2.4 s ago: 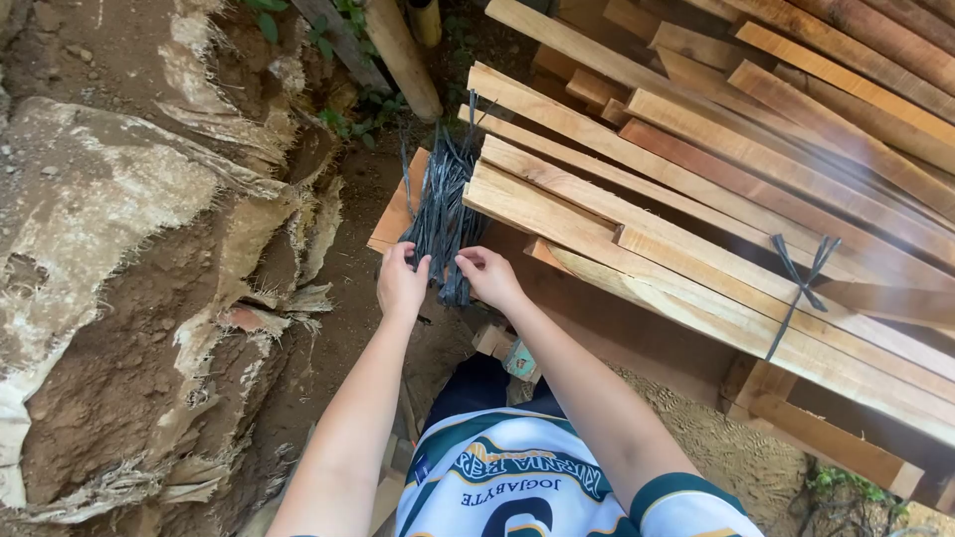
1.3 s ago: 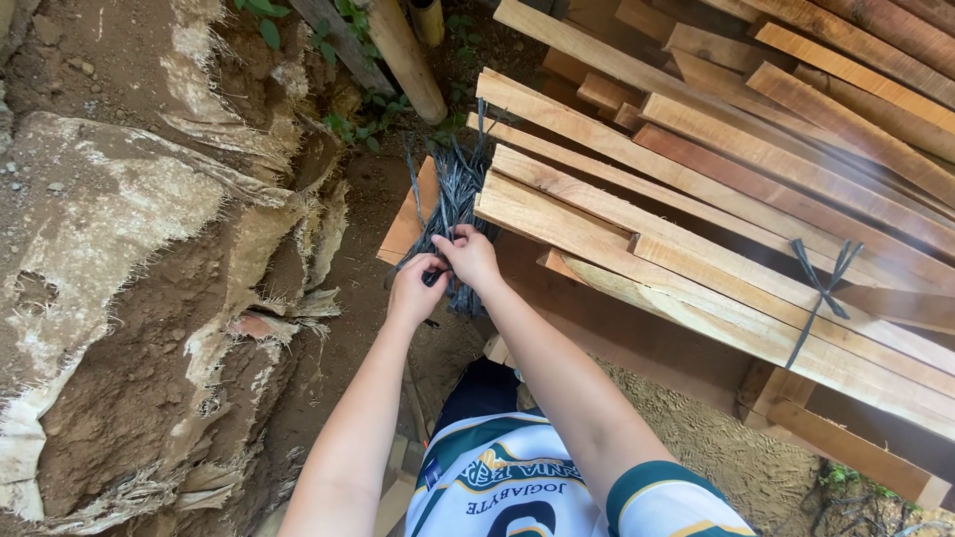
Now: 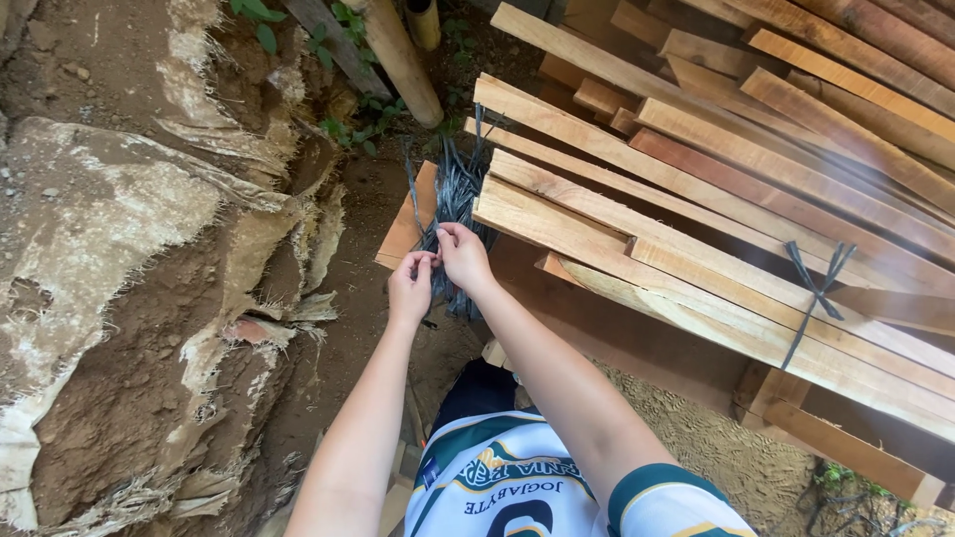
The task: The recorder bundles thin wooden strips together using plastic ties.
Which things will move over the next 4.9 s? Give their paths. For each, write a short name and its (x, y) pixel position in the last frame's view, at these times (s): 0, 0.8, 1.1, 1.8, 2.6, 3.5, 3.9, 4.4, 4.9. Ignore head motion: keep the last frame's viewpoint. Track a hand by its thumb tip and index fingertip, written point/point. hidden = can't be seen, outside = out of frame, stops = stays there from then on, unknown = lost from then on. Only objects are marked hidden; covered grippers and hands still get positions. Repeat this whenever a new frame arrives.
black plastic tie: (439, 251) (477, 222) (565, 224) (869, 333) outside (947, 387) (954, 401) (938, 417) (910, 470)
bundle of thin wooden strips: (862, 355) (862, 355) (862, 355) (862, 355) (862, 355) (799, 367) (828, 374) (892, 402) (892, 402)
left hand: (426, 261)/(434, 258) (422, 244)/(422, 244) (449, 252)/(448, 250) (762, 326)/(757, 321) outside (860, 437)/(913, 388) (884, 453)/(917, 383) outside/(945, 428) outside/(885, 507)
right hand: (439, 233)/(437, 230) (488, 241)/(473, 228) (555, 243)/(551, 232) (858, 347)/(836, 349) outside (951, 428)/outside outside (951, 502)/outside (930, 489)/(909, 476)

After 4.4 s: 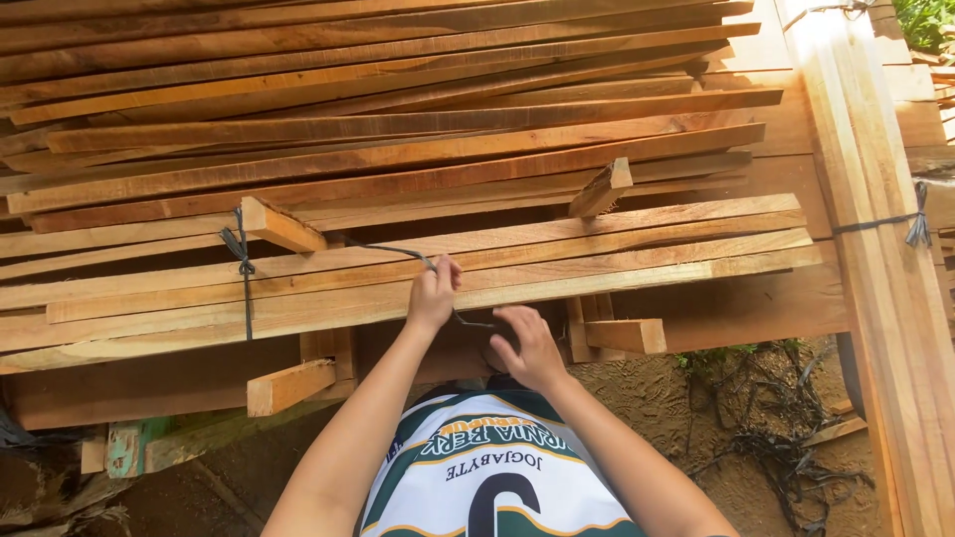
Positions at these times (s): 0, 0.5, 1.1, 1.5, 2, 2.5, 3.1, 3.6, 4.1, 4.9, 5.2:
black plastic tie: (436, 273) (454, 330) (513, 322) (507, 330) (506, 240) (515, 314) (517, 256) (521, 227) (502, 224) (497, 201) (505, 219)
left hand: (444, 257)/(463, 276) (505, 378)/(487, 371) (491, 321)/(491, 315) (502, 223)/(483, 241) (512, 244)/(503, 253) (503, 227)/(508, 231) (502, 230)/(507, 233) (512, 223)/(518, 229) (486, 194)/(493, 198) (523, 216)/(529, 219) (515, 218)/(512, 228)
right hand: (492, 338)/(493, 312) (469, 338)/(459, 336) (515, 326)/(511, 337) (519, 307)/(511, 314) (515, 315)/(510, 322) (519, 326)/(511, 333) (531, 241)/(512, 220) (521, 212)/(523, 209) (514, 257)/(504, 257) (510, 230)/(501, 235) (512, 228)/(503, 238)

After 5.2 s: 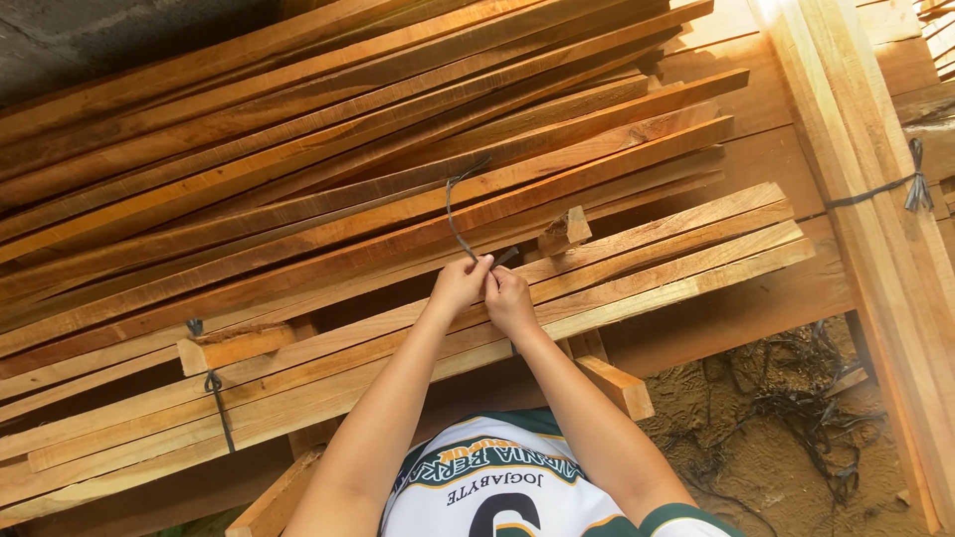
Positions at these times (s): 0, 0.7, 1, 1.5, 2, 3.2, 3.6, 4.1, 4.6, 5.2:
black plastic tie: (480, 263) (490, 270) (481, 271) (485, 277) (482, 273) (483, 294) (487, 294) (477, 288) stops
left hand: (490, 260)/(489, 267) (484, 276)/(486, 271) (480, 278)/(481, 278) (480, 269)/(481, 271) (477, 267)/(479, 271) (481, 283)/(482, 287) (484, 269)/(488, 285) (473, 265)/(480, 279) stops
right hand: (488, 273)/(481, 284) (482, 272)/(498, 272) (499, 288)/(486, 275) (493, 293)/(484, 283) (483, 281)/(486, 258) (483, 316)/(485, 323) (484, 314)/(487, 318) (478, 300)/(485, 307) (480, 302)/(482, 309) (477, 321)/(476, 324)

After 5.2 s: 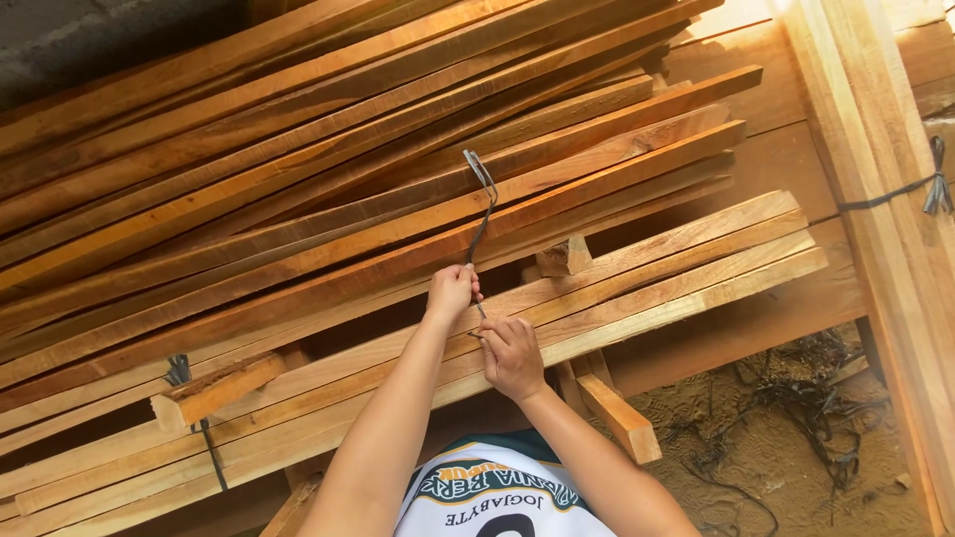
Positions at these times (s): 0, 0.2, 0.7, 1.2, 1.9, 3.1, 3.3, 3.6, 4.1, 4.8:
black plastic tie: (479, 306) (482, 306) (480, 305) (478, 308) (484, 301) (479, 294) (476, 280) (471, 275) (480, 288) (482, 286)
left hand: (469, 267)/(480, 281) (475, 261)/(485, 282) (484, 289)/(469, 315) (479, 298)/(471, 318) (481, 262)/(487, 281) (466, 260)/(476, 278) (454, 257)/(465, 269) (457, 248)/(460, 261) (460, 281)/(483, 270) (469, 291)/(476, 284)
right hand: (479, 337)/(478, 340) (481, 334)/(480, 337) (481, 332)/(480, 333) (483, 331)/(483, 332) (483, 322)/(485, 323) (485, 305)/(479, 322) (482, 275)/(474, 275) (471, 277)/(472, 287) (482, 278)/(472, 288) (481, 268)/(472, 284)

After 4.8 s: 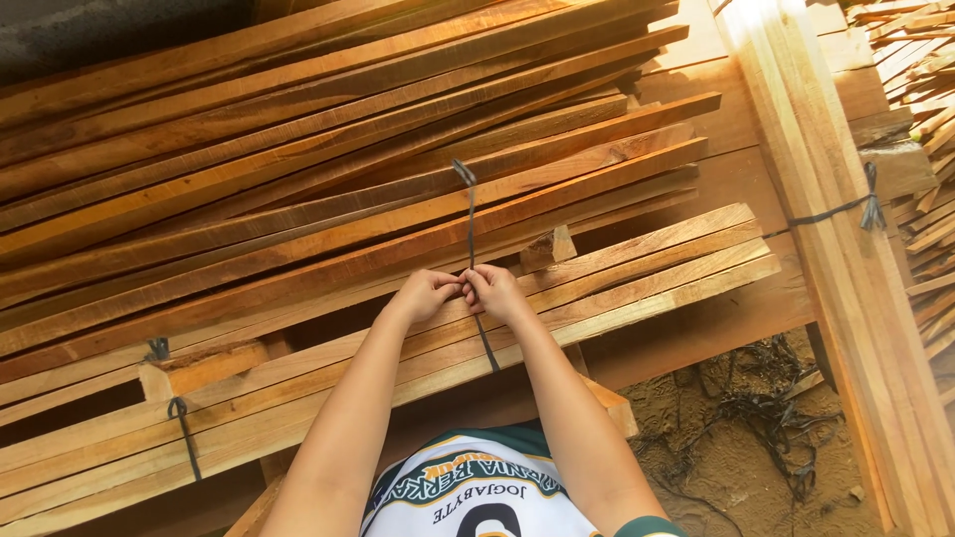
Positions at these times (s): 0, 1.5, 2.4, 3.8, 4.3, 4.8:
black plastic tie: (472, 286) (472, 293) (472, 297) stops
left hand: (458, 291)/(466, 284) (463, 286)/(468, 284) (455, 290)/(456, 288) (460, 268)/(462, 274) (460, 265)/(462, 273) (467, 258)/(465, 255)
right hand: (471, 269)/(462, 284) (479, 293)/(468, 298) (478, 306)/(467, 302) (464, 325)/(472, 321) (462, 338)/(472, 330) (465, 272)/(469, 271)

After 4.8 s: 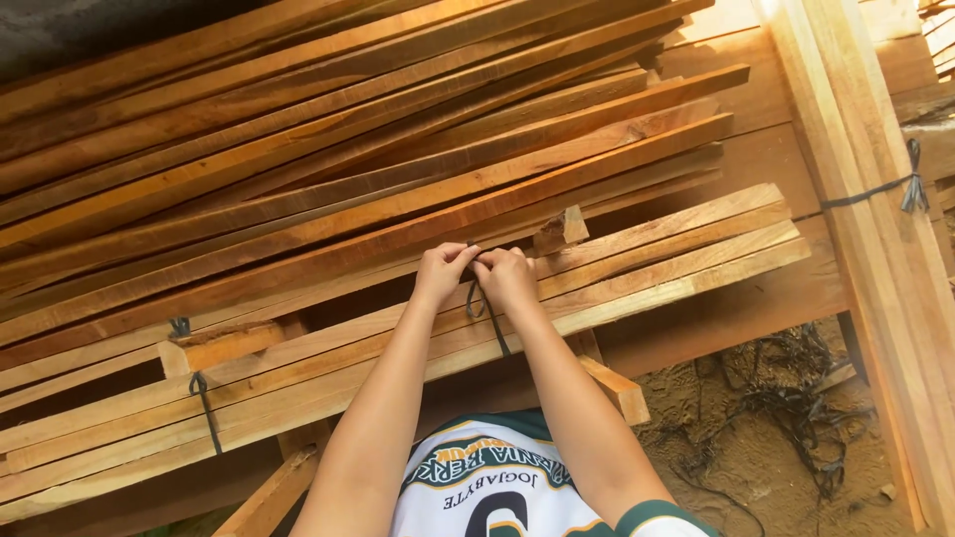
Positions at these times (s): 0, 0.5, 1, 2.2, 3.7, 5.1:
black plastic tie: (483, 291) (493, 291) (495, 304) (502, 311) stops
bundle of thin wooden strips: (358, 364) (358, 364) (358, 364) (365, 381) (372, 370) (383, 427)
left hand: (476, 250)/(474, 248) (491, 280)/(488, 277) (455, 294)/(454, 285) (432, 389)/(409, 327) (433, 389)/(428, 334) (425, 406)/(432, 386)
right hand: (474, 264)/(478, 264) (481, 245)/(476, 258) (484, 252)/(490, 240) (501, 369)/(509, 297) (433, 323)/(453, 304) (456, 438)/(443, 379)

